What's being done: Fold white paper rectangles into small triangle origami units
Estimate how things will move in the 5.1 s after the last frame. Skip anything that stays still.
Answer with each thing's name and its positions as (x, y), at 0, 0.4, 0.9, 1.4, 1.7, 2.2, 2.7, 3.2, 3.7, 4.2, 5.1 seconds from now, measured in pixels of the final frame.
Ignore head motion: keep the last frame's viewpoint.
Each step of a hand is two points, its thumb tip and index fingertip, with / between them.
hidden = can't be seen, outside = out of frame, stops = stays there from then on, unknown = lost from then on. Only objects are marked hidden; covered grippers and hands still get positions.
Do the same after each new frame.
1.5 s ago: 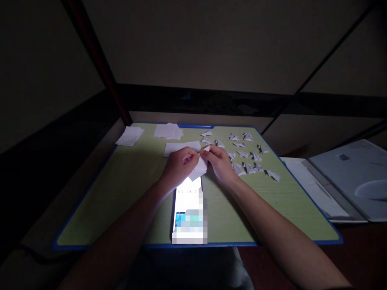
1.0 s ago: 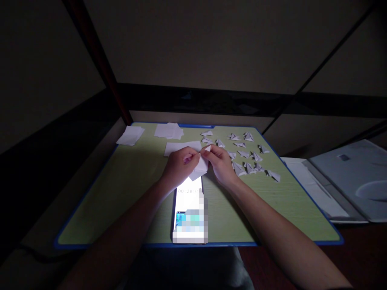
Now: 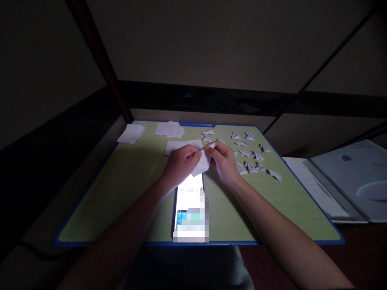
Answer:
partly folded white paper: (203, 160) (203, 161) (203, 161) (203, 161) (204, 161) (205, 159) (205, 155) (204, 152) (206, 156) stops
right hand: (205, 149)/(206, 154) (205, 149)/(206, 155) (204, 149)/(205, 154) (201, 151)/(202, 155) (202, 150)/(203, 153) (203, 150)/(203, 152) (214, 139)/(214, 148) (217, 138)/(213, 145) (204, 148)/(205, 149) stops

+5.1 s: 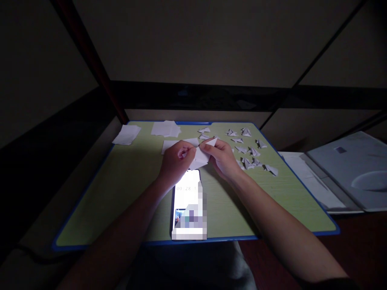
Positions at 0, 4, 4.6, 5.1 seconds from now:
partly folded white paper: (201, 155) (254, 218) (210, 147) (194, 136)
left hand: (193, 151)/(193, 154) (187, 235)/(188, 236) (211, 155)/(211, 139) (195, 140)/(195, 134)
right hand: (199, 147)/(201, 148) (267, 203)/(264, 209) (220, 134)/(221, 139) (204, 122)/(204, 129)

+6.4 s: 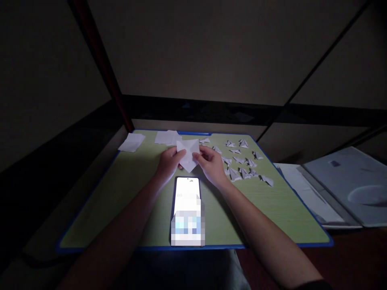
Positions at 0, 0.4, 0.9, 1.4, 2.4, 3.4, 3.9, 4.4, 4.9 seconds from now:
left hand: (187, 151)/(185, 156) (189, 152)/(186, 154) (182, 142)/(186, 151) (186, 150)/(188, 151) (182, 145)/(183, 150) (181, 144)/(183, 150) (176, 141)/(183, 150) (189, 154)/(190, 155) (187, 152)/(187, 153)
right hand: (193, 154)/(191, 150) (194, 154)/(188, 148) (193, 158)/(184, 153) (191, 154)/(191, 152) (194, 155)/(195, 157) (193, 157)/(192, 151) (194, 153)/(192, 152) (201, 147)/(201, 152) (198, 150)/(196, 146)

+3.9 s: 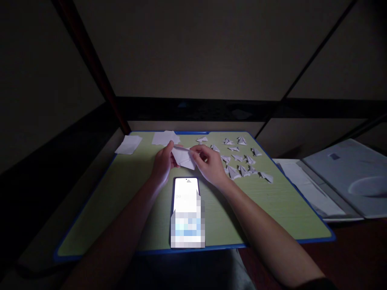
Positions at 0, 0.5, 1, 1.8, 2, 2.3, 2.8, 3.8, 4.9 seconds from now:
partly folded white paper: (184, 157) (190, 152) (189, 147) (186, 150) (187, 149) (187, 151) (188, 152) (192, 153) (189, 156)
left hand: (173, 141)/(181, 150) (187, 154)/(187, 155) (184, 152)/(184, 153) (177, 142)/(182, 156) (174, 140)/(185, 151) (181, 144)/(187, 150) (182, 143)/(193, 151) (188, 149)/(194, 153) (187, 150)/(190, 155)
right hand: (191, 153)/(190, 152) (198, 146)/(199, 151) (196, 149)/(193, 145) (193, 150)/(188, 149) (194, 148)/(188, 149) (194, 150)/(188, 149) (195, 151)/(188, 151) (190, 154)/(190, 150) (194, 145)/(197, 162)

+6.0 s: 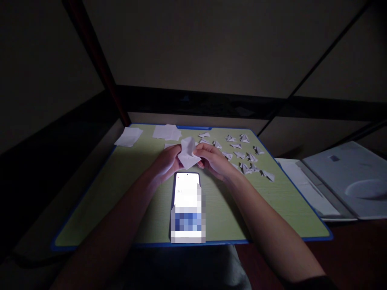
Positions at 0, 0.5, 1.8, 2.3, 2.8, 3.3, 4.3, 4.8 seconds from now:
right hand: (192, 151)/(196, 154) (193, 152)/(195, 152) (201, 141)/(192, 146) (187, 153)/(189, 150) (197, 147)/(198, 147) (195, 149)/(196, 147) (196, 149)/(194, 150) (194, 150)/(195, 151)

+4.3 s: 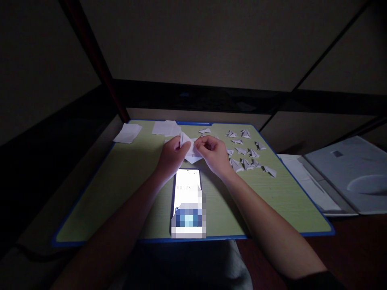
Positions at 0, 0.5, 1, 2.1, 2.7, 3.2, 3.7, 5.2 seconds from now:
left hand: (189, 143)/(184, 151) (180, 128)/(189, 142) (195, 146)/(194, 147) (188, 142)/(188, 144) (191, 143)/(189, 147) (197, 152)/(195, 135) (190, 142)/(190, 135) (186, 143)/(185, 147)
right hand: (196, 145)/(194, 146) (194, 146)/(195, 147) (196, 146)/(196, 146) (192, 149)/(194, 151) (195, 145)/(198, 148) (196, 141)/(200, 146) (192, 147)/(195, 139) (199, 140)/(205, 145)

